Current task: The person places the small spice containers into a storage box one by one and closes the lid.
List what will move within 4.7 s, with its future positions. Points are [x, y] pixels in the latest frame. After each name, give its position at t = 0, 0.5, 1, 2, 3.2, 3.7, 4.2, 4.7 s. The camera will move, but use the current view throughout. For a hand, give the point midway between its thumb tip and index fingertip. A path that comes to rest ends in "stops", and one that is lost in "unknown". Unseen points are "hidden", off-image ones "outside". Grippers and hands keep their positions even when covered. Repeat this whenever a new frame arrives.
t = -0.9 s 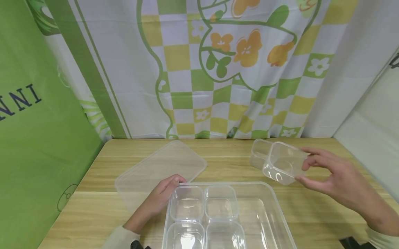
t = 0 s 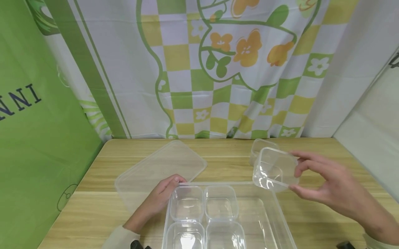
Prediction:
small clear plastic container: [275, 170] [267, 179] [263, 189] [257, 199] [254, 203] stops
right hand: [296, 183] [288, 192] [285, 200] [277, 208] [273, 212] stops

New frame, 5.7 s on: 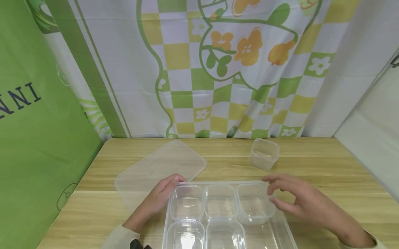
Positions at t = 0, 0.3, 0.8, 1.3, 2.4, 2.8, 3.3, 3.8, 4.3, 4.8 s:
right hand: [271, 197] [274, 185] [277, 163] [277, 158] [276, 159] [276, 160] [275, 160] [274, 160] [276, 159] [279, 159]

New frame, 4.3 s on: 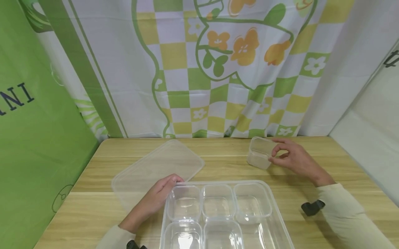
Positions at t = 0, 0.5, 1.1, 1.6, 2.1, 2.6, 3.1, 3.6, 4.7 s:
small clear plastic container: [262, 153] [263, 152] [265, 154] [266, 155] [268, 158] [268, 169] [269, 183] [270, 203] [270, 227]
right hand: [273, 159] [275, 158] [278, 161] [281, 165] [284, 170] [287, 182] [290, 199] [294, 220] [297, 248]

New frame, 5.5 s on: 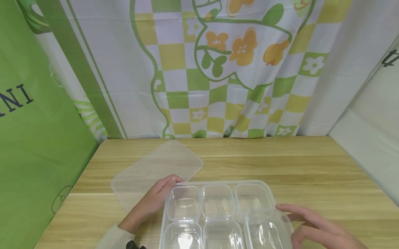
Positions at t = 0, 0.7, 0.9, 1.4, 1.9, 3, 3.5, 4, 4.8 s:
left hand: [182, 181] [182, 181] [182, 181] [183, 181] [182, 181] [179, 178] [147, 167] [129, 170] [127, 174]
right hand: outside outside outside outside outside [267, 207] [265, 185] [265, 181] [263, 182]

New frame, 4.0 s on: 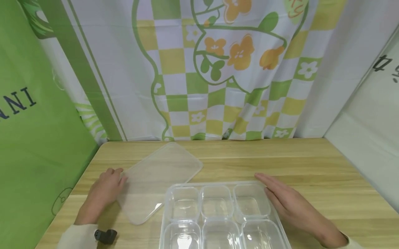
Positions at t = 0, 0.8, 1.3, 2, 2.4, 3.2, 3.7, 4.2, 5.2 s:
translucent storage box lid: [157, 182] [157, 182] [159, 179] [162, 175] [164, 172] [169, 160] [177, 144] [189, 146] [198, 144]
left hand: [129, 172] [127, 176] [128, 172] [129, 161] [128, 155] [132, 140] [136, 125] [146, 123] [147, 124]
right hand: [262, 181] [261, 183] [261, 183] [260, 183] [260, 183] [252, 168] [243, 156] [243, 152] [252, 157]

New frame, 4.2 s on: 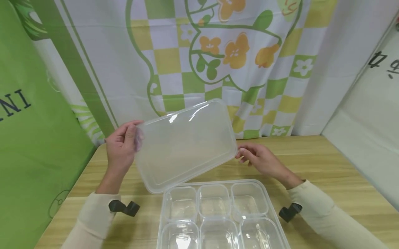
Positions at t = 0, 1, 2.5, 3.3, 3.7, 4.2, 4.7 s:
translucent storage box lid: [185, 145] [194, 144] [214, 160] [217, 176] [218, 186] [219, 201] [220, 211]
left hand: [142, 124] [143, 124] [156, 157] [161, 171] [161, 162] [169, 168] [170, 177]
right hand: [240, 150] [249, 156] [260, 157] [262, 154] [261, 156] [261, 162] [260, 169]

